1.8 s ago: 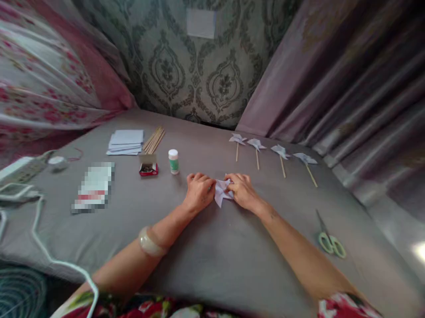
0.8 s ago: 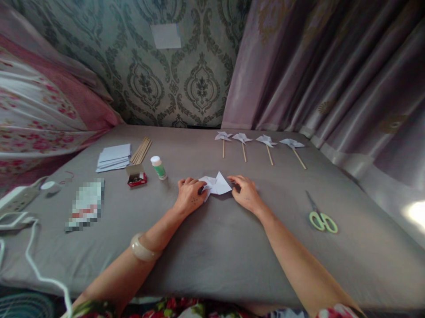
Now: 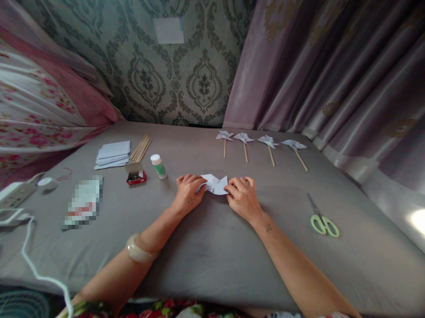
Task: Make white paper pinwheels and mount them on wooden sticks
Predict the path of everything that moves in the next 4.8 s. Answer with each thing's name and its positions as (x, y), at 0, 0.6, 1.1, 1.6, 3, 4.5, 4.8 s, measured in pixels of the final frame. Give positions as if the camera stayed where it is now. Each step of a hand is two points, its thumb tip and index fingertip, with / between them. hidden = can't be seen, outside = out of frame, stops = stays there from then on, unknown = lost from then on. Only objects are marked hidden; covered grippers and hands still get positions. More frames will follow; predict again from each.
left hand: (205, 185)/(208, 183) (214, 197)/(216, 194) (210, 192)/(213, 195) (203, 196)/(212, 196) (211, 198)/(212, 197) (211, 198)/(215, 193) (211, 197)/(215, 193)
right hand: (228, 191)/(225, 192) (227, 194)/(223, 196) (223, 196)/(219, 192) (217, 197)/(216, 199) (215, 187)/(215, 188) stops

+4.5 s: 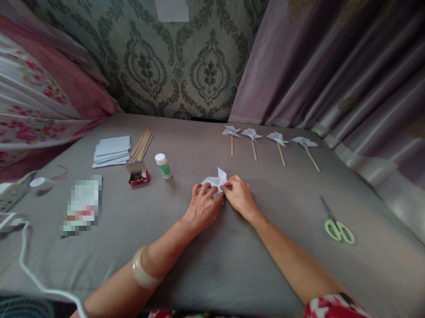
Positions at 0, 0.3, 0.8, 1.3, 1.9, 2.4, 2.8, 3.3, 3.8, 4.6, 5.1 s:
white paper pinwheel: (218, 184) (219, 184) (219, 184) (219, 183) (219, 186) (218, 186) (218, 186) (219, 185) (218, 187) (218, 192) (218, 192)
left hand: (221, 201)/(224, 196) (221, 200)/(224, 196) (221, 200)/(225, 196) (221, 200)/(224, 196) (206, 182)/(209, 184) (201, 180)/(204, 183) (202, 179)/(205, 180) (200, 178)/(203, 179) (201, 180)/(203, 181) (134, 180)/(140, 176) (126, 179)/(126, 174)
right hand: (223, 186)/(223, 189) (223, 186)/(222, 189) (223, 186)/(223, 189) (230, 189)/(222, 187) (227, 187)/(220, 192) (222, 186)/(220, 192) (228, 185)/(220, 191) (232, 185)/(220, 186) (226, 187)/(218, 191) (232, 193)/(234, 194) (233, 194)/(232, 194)

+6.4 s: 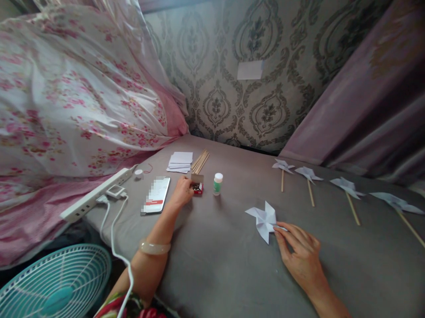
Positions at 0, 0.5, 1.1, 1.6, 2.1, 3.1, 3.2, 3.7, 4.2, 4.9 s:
small metal thumbtack: hidden hidden hidden hidden hidden (233, 192) (246, 201) (269, 231) (272, 234) (285, 221)
left hand: (190, 187)/(197, 186) (195, 185)/(198, 185) (197, 183)/(199, 185) (197, 186)/(197, 189) (196, 182)/(195, 185) (232, 194)/(230, 196) (246, 204)/(243, 206) (272, 235)/(267, 239) (274, 231)/(270, 237) (264, 216)/(262, 209)
right hand: (277, 234)/(275, 231) (277, 234)/(275, 232) (276, 235)/(274, 233) (277, 234)/(274, 233) (278, 234)/(274, 233) (279, 222)/(274, 220) (275, 219)/(271, 215) (272, 233)/(269, 230) (274, 236)/(275, 236) (286, 224)/(283, 222)

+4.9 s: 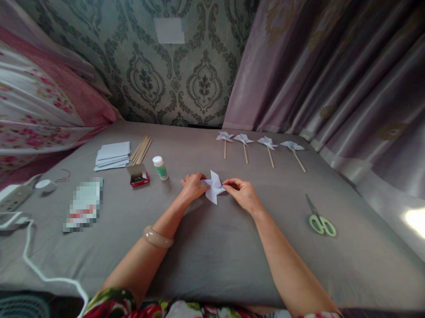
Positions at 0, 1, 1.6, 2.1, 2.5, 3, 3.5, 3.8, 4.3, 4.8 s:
white paper pinwheel: (214, 186) (215, 180) (217, 178) (216, 178) (216, 178) (217, 178) (218, 178) (218, 178) (219, 180) (218, 184)
left hand: (209, 187)/(208, 181) (214, 180)/(213, 179) (216, 183)/(217, 179) (216, 183)/(218, 178) (216, 182)/(219, 179) (217, 183)/(220, 179) (221, 186)/(221, 180) (221, 186)/(221, 179) (221, 186)/(220, 181) (220, 188)/(219, 184)

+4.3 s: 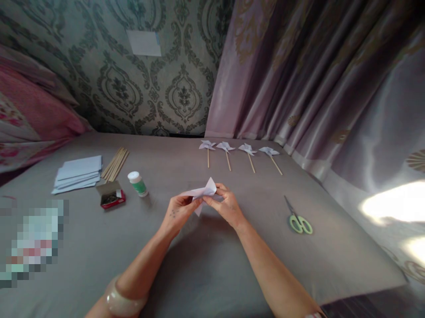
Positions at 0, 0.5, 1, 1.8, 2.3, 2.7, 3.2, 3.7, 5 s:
white paper pinwheel: (203, 193) (202, 197) (201, 199) (201, 201) (201, 201) (202, 200) (202, 195) (201, 202) (200, 218)
left hand: (205, 200)/(204, 194) (205, 201)/(203, 196) (203, 202)/(202, 201) (203, 202)/(201, 205) (203, 203)/(200, 207) (204, 202)/(199, 209) (202, 199)/(202, 196) (198, 206)/(199, 202) (193, 219)/(201, 214)
right hand: (204, 196)/(204, 195) (203, 199)/(201, 198) (202, 201)/(203, 206) (202, 202)/(203, 207) (201, 202)/(202, 207) (202, 202)/(202, 207) (205, 194)/(203, 194) (204, 203)/(203, 203) (212, 214)/(201, 214)

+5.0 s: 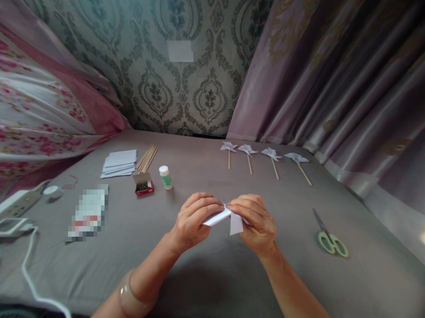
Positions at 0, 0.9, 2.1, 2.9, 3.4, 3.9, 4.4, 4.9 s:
white paper pinwheel: (225, 215) (222, 213) (243, 197) (246, 199) stops
wooden stick: hidden hidden hidden hidden hidden (148, 139) (162, 115) (201, 192)
left hand: (217, 214)/(226, 211) (216, 212)/(221, 210) (141, 159)/(143, 162) (153, 157)/(153, 158) (164, 149)/(157, 151) (156, 142)/(153, 142) (155, 108)/(157, 106) (199, 182)/(197, 179)
right hand: (236, 212)/(227, 210) (228, 210)/(223, 210) (238, 199)/(237, 199) (241, 196)/(240, 201) (242, 197)/(239, 200) (242, 200)/(239, 200) (241, 200)/(238, 201) (245, 201)/(242, 200)

